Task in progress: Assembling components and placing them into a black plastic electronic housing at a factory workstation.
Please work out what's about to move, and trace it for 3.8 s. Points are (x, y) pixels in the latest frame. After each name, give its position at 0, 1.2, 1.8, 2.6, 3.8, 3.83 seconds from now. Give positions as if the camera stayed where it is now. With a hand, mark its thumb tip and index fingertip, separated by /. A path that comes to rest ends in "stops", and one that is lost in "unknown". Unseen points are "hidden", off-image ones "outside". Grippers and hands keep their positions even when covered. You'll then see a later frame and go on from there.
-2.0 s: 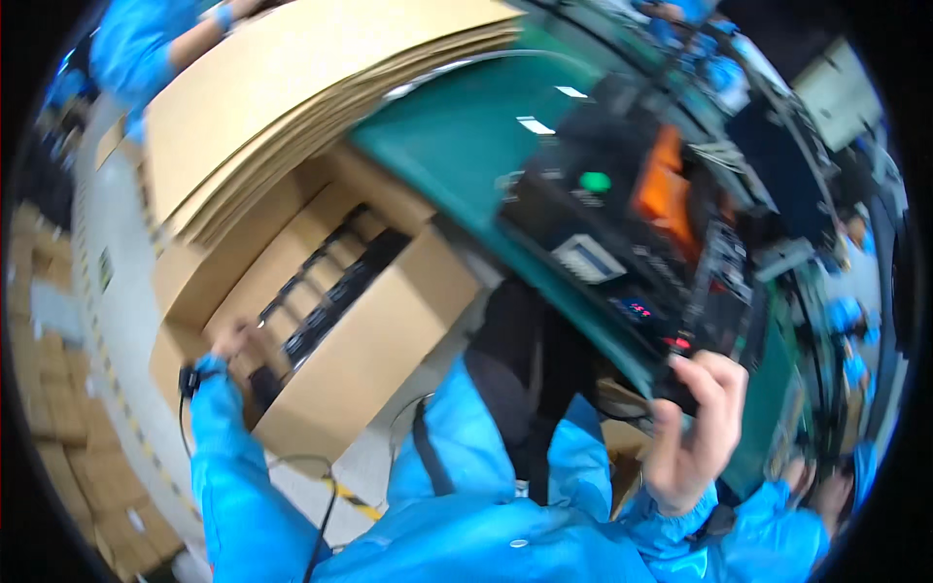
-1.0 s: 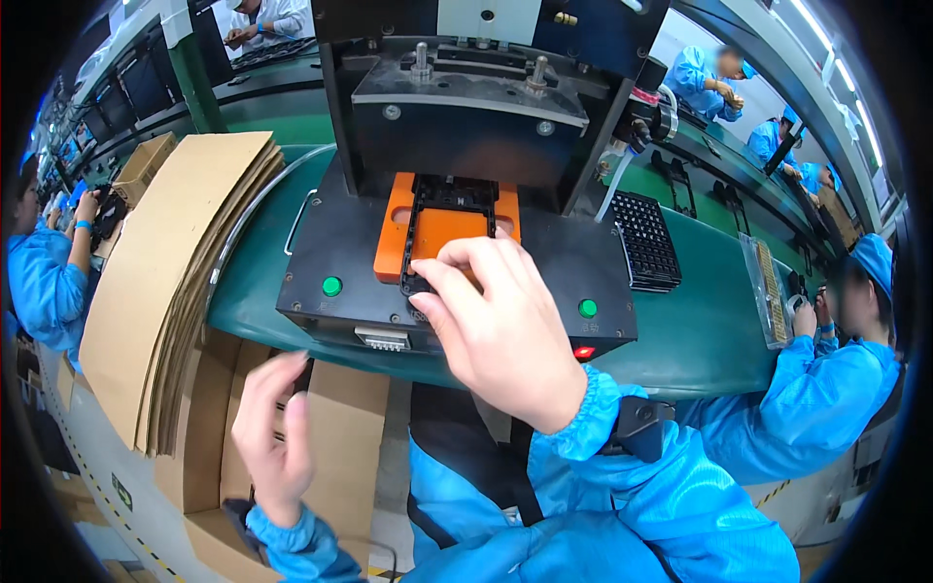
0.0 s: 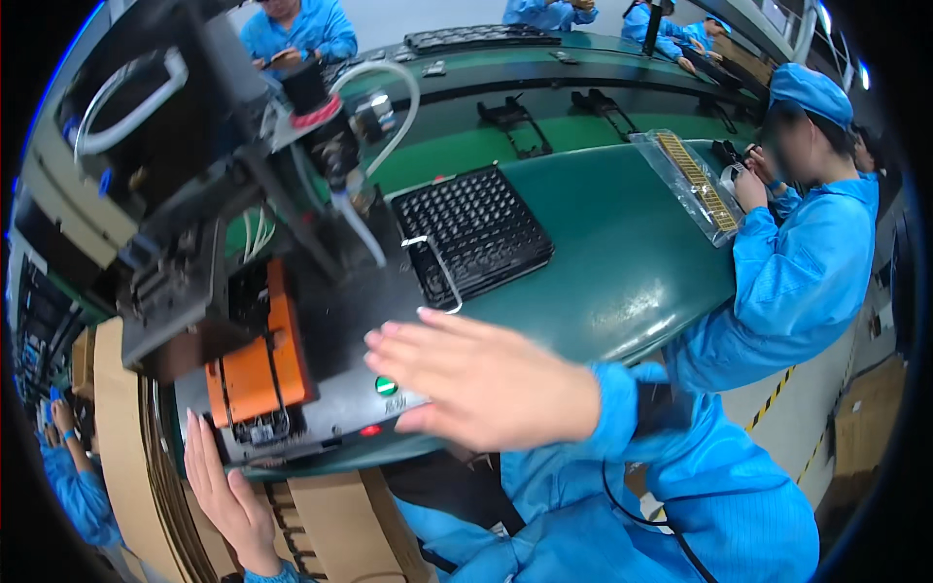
black plastic housing frame: (515, 124) (515, 124) (515, 124) (515, 124) (587, 241) (599, 240)
left hand: (235, 466)/(202, 422) (217, 463)/(196, 426) (218, 460)/(202, 422) (203, 461)/(183, 423) (227, 477)/(199, 443) (254, 460)/(226, 424)
right hand: (413, 382)/(407, 327) (538, 216)/(536, 208) (519, 205)/(517, 203) (600, 221)/(599, 217) (612, 255)/(605, 232) (618, 286)/(611, 260)

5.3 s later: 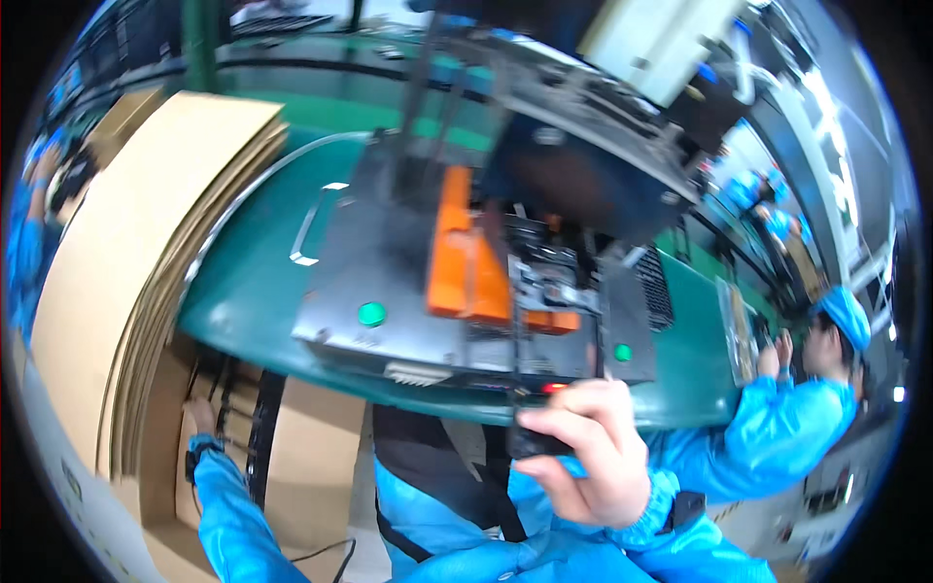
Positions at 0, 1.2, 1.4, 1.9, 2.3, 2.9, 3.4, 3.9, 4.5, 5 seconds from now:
black plastic housing frame: (554, 328) (518, 274) (517, 268) (516, 279) stops
black plastic housing frame: (700, 237) (700, 237) (700, 237) (700, 237) (678, 222) (699, 306) (702, 343) stops
left hand: (208, 394)/(208, 400) (445, 280)/(456, 243) (469, 291)/(466, 246) (411, 328)/(401, 251) (394, 351)/(352, 273) (361, 362)/(310, 281) (381, 358)/(331, 280) (371, 353)/(328, 277) (295, 330)/(265, 261) (294, 327)/(265, 258)
right hand: (514, 461)/(531, 410) (465, 329)/(486, 292) (467, 363)/(491, 299) (564, 378)/(588, 306) (672, 244)/(673, 242) (678, 346)/(686, 337) (656, 284)/(654, 278) (649, 282)/(648, 280) (693, 327)/(694, 323) (689, 325)/(689, 321)

